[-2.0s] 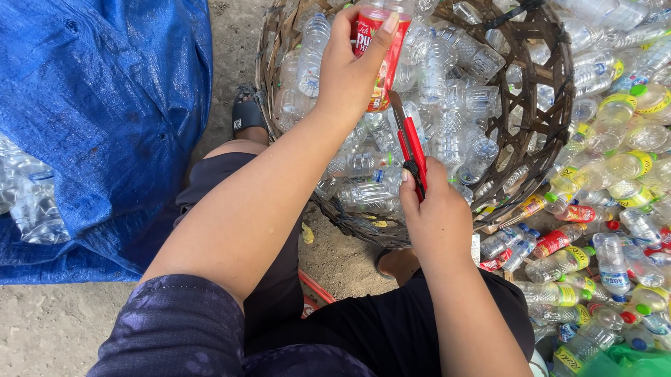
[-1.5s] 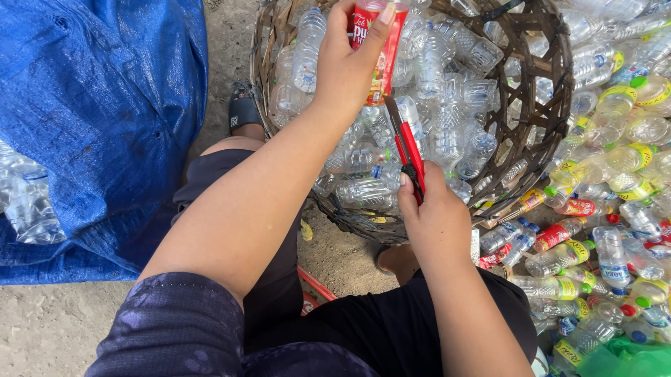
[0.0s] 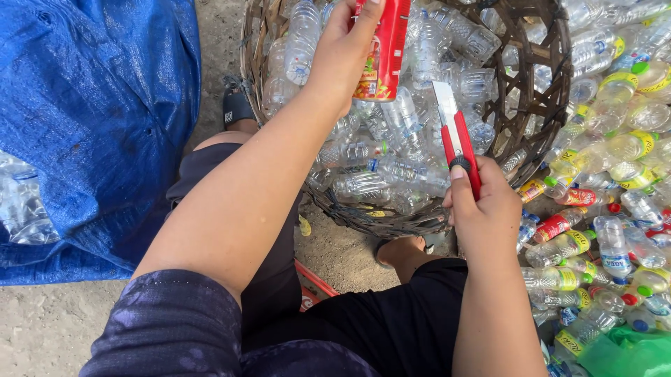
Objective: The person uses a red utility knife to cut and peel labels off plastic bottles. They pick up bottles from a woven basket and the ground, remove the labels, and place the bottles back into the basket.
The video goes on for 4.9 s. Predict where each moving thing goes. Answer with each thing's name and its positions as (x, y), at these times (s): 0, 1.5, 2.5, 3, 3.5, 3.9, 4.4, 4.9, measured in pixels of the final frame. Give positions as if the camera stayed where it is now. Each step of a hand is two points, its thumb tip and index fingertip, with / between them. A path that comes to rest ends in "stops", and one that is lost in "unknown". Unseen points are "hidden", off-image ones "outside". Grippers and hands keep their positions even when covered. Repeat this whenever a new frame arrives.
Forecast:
red utility knife: (457, 141) (434, 157) (439, 164) (474, 153) (474, 152) (476, 153) (483, 152) (488, 161)
clear plastic tea bottle, uncapped: (382, 34) (424, 59) (431, 64) (448, 73) (455, 82) (459, 81) (457, 80) (453, 89)
red plastic bottle label: (381, 50) (413, 78) (415, 82) (424, 90) (425, 101) (428, 102) (428, 98) (419, 104)
left hand: (372, 4)/(377, 13) (410, 30)/(422, 41) (411, 42)/(422, 44) (425, 48)/(440, 43) (429, 60)/(443, 60) (430, 60)/(451, 63) (430, 55)/(448, 49) (428, 62)/(441, 61)
right hand: (459, 174)/(455, 164) (451, 176)/(435, 169) (449, 182)/(439, 173) (489, 172)/(473, 164) (484, 177)/(473, 161) (484, 180)/(476, 163) (494, 178)/(483, 161) (508, 185)/(494, 173)

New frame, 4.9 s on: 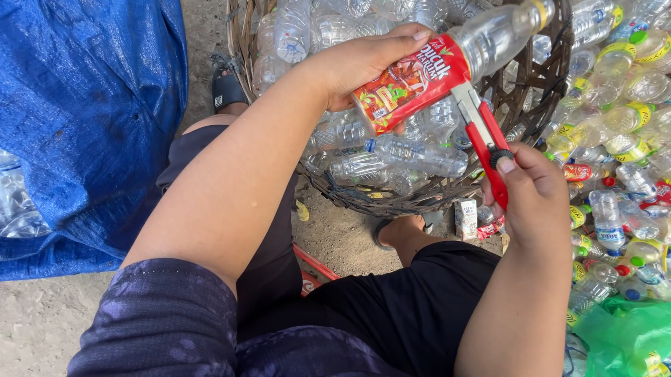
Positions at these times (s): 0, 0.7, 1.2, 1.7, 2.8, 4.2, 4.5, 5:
red utility knife: (485, 141) (498, 142) (619, 106) (448, 104) (411, 96) (475, 86) (528, 158) (521, 227)
clear plastic tea bottle, uncapped: (449, 65) (448, 77) (395, 76) (338, 27) (371, 38) (415, 50) (352, 29) (352, 29)
red plastic bottle label: (413, 83) (411, 90) (355, 88) (329, 42) (352, 60) (384, 69) (403, 118) (373, 108)
left hand: (421, 36)/(436, 36) (419, 49)/(433, 50) (368, 48)/(384, 46) (317, 0)/outside (338, 3)/(366, 10) (390, 42)/(389, 36) (425, 103)/(422, 105) (378, 80)/(369, 85)
right hand: (506, 165)/(491, 153) (523, 169)/(514, 150) (629, 138)/(599, 138) (463, 133)/(458, 113) (433, 112)/(418, 105) (479, 110)/(469, 105) (503, 174)/(505, 172) (499, 237)/(502, 237)

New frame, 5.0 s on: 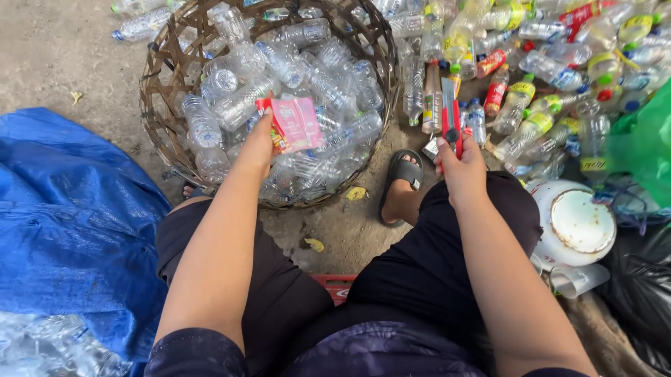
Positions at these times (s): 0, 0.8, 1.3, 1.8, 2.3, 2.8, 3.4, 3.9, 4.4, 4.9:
red utility knife: (450, 120) (622, 195) (649, 178) outside (606, 214) (546, 288) (524, 329) (517, 330) (519, 329) (540, 321)
red plastic bottle label: (291, 125) (471, 111) (567, 163) outside stops
left hand: (274, 105)/(280, 113) (465, 71)/(473, 87) (629, 111)/(614, 97) (537, 91)/(568, 107) (514, 78)/(573, 89) (536, 72)/(556, 76) (503, 76)/(514, 75) (444, 81)/(501, 77) (432, 80)/(497, 75) (442, 80)/(495, 76)
right hand: (442, 139)/(445, 138) (589, 202)/(597, 201) (615, 178)/(627, 188) outside (598, 211)/(587, 211) (540, 293)/(535, 298) (520, 335)/(531, 346) (512, 339)/(519, 345) (514, 336)/(519, 342) (535, 327)/(540, 336)

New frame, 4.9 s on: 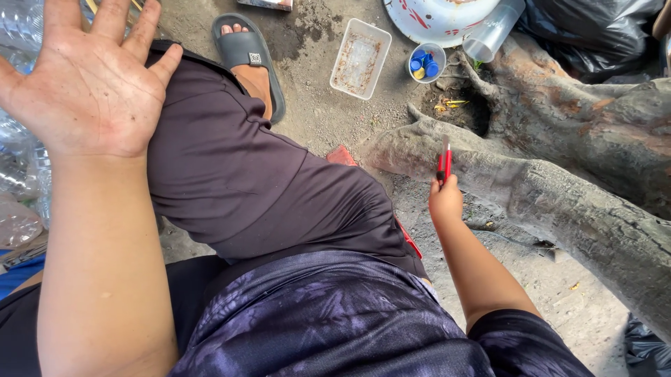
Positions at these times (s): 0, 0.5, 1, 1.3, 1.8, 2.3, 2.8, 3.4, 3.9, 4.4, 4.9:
red utility knife: (443, 165) (425, 175) (426, 164) (397, 188) (429, 151) (392, 151) (411, 136) (413, 140) (391, 193) stops
left hand: outside outside outside outside outside outside outside (15, 23)/outside outside outside outside
right hand: (435, 180)/(443, 185) (421, 192)/(427, 193) (421, 180)/(427, 182) (396, 198)/(401, 203) (436, 145)/(424, 165) (394, 152)/(408, 167) (411, 145)/(425, 138) (411, 131)/(437, 122) (340, 81)/(341, 37) unknown

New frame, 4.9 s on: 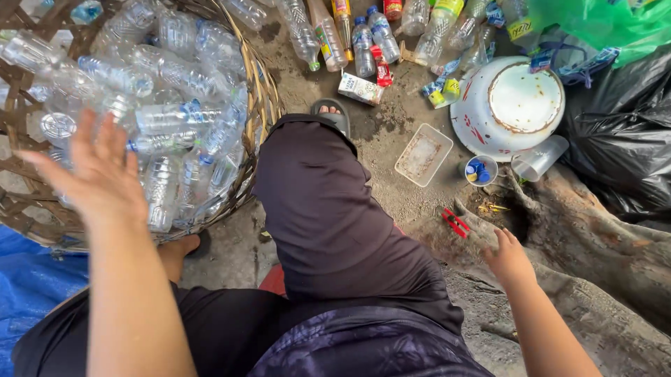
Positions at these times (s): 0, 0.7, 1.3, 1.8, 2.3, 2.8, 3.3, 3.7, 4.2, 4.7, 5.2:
red utility knife: (455, 223) (463, 220) (460, 147) outside outside outside outside outside outside outside outside
plastic tea bottle with red label: (392, 8) (392, 8) (392, 8) (392, 8) (392, 8) (392, 8) (392, 8) outside (402, 14) (402, 14) (412, 36)
yellow bottle cap: hidden hidden hidden hidden hidden hidden hidden hidden outside outside (404, 5)
left hand: (37, 158)/(96, 103) (257, 156)/(235, 139) (263, 151)/(248, 132) (266, 150)/(256, 133) (282, 175)/(275, 154) (276, 185)/(278, 171) (279, 185)/(279, 172) (282, 171)/(275, 148) (276, 151)/(266, 131) (277, 147)/(266, 128) (280, 153)/(268, 132)
right hand: (483, 250)/(495, 229) (469, 244)/(480, 237) (475, 206)/(489, 206) outside outside outside outside (441, 12)/(449, 11) (452, 33)/(457, 36) (430, 18)/(431, 13) (411, 66)/(430, 54)

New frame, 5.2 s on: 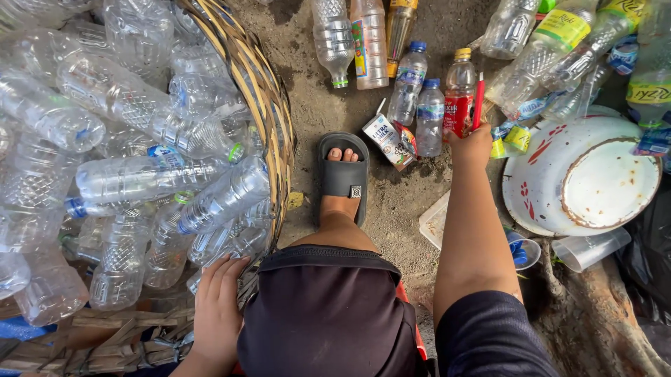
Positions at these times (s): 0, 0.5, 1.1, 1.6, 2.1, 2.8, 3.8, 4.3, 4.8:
red utility knife: (479, 103) (507, 140) (559, 261) (554, 288) (593, 220) (642, 249) outside outside (651, 271)
plastic tea bottle with red label: (459, 97) (470, 107) (526, 238) (469, 271) (453, 245) (455, 292) (473, 284) (484, 293) (461, 287)
yellow bottle cap: (462, 53) (489, 53) (558, 196) (529, 211) (529, 240) (543, 258) (615, 287) (612, 281) (569, 283)
left hand: (259, 296)/(247, 260) (250, 284)/(235, 250) (287, 351)/(269, 345) (484, 319)/(446, 262) (413, 266)/(439, 242) (452, 308)/(430, 278) (478, 264)/(479, 284) (472, 286)/(479, 288) (481, 290)/(462, 281)
right hand: (446, 132)/(473, 126) (473, 146)/(471, 149) (546, 255)/(515, 247) (504, 313)/(500, 297) (536, 233)/(538, 232) (554, 260)/(570, 263) (634, 292)/(637, 287) (636, 290)/(626, 269) (582, 276)/(586, 276)

